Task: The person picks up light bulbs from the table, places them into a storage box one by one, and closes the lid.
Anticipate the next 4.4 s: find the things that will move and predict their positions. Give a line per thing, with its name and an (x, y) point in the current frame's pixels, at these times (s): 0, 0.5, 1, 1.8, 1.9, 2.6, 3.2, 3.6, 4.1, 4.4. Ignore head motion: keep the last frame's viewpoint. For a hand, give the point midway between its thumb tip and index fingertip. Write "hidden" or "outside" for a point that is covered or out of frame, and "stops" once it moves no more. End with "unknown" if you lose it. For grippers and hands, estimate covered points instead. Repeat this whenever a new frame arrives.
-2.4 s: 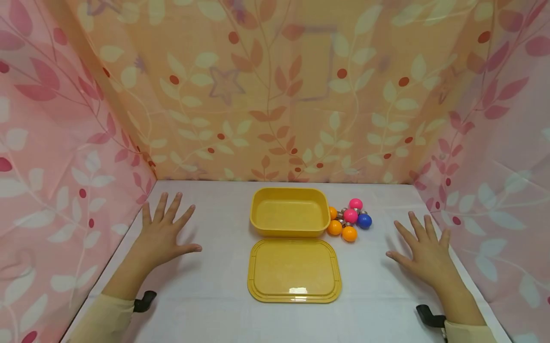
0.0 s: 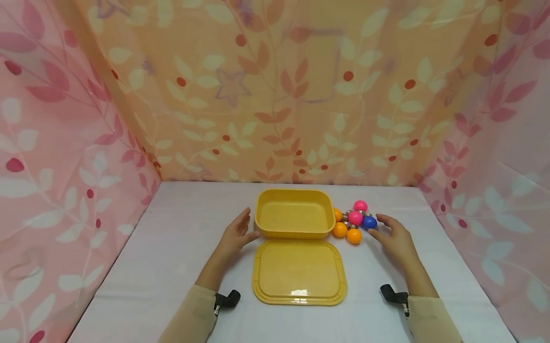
blue light bulb: (370, 223) (370, 223) (370, 223) (372, 222) (373, 221) (373, 210) (355, 197) (334, 195) (314, 191) (300, 190)
right hand: (373, 223) (372, 224) (372, 223) (375, 222) (376, 221) (376, 210) (357, 196) (335, 196) (313, 191) (301, 189)

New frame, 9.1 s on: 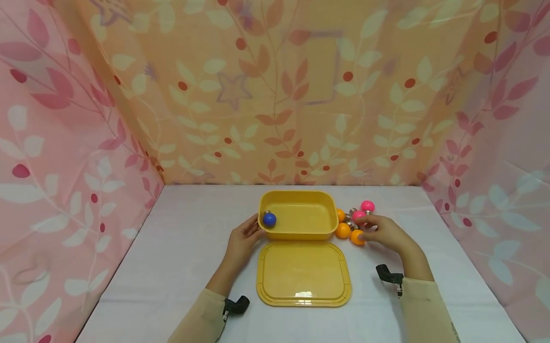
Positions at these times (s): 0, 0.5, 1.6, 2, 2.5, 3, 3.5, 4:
orange light bulb: (358, 237) (358, 236) (361, 225) (363, 218) (365, 209) (367, 201) (350, 203) (329, 200)
right hand: (356, 231) (355, 234) (360, 224) (363, 215) (365, 206) (368, 198) (350, 201) (330, 198)

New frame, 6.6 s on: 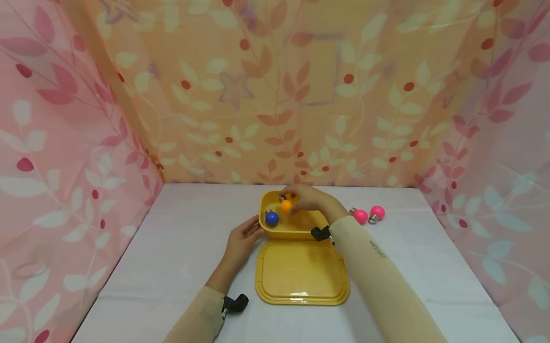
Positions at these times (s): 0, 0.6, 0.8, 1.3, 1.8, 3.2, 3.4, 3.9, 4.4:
right hand: (283, 205) (279, 210) (278, 208) (283, 200) (300, 203) (343, 206) (346, 209) (349, 220) (347, 228)

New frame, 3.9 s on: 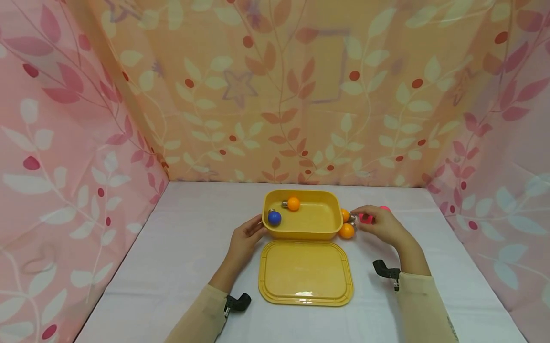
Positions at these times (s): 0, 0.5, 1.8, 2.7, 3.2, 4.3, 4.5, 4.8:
orange light bulb: (347, 231) (346, 230) (352, 229) (357, 217) (353, 212) (329, 208) (322, 209) (316, 208)
right hand: (354, 221) (351, 228) (360, 229) (365, 219) (361, 214) (334, 207) (328, 207) (319, 205)

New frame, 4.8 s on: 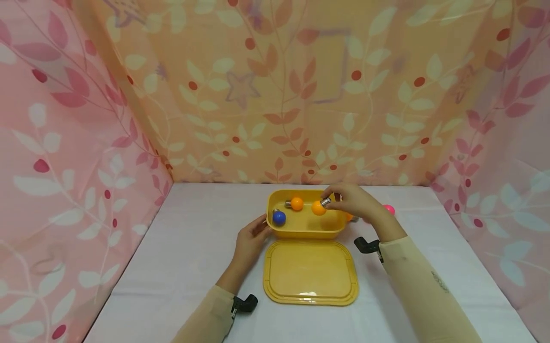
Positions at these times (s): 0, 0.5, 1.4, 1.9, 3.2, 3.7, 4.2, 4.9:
orange light bulb: (320, 207) (310, 211) (296, 216) (307, 210) stops
right hand: (323, 205) (310, 208) (294, 210) (301, 204) (337, 211) (352, 205) (355, 209) (356, 214)

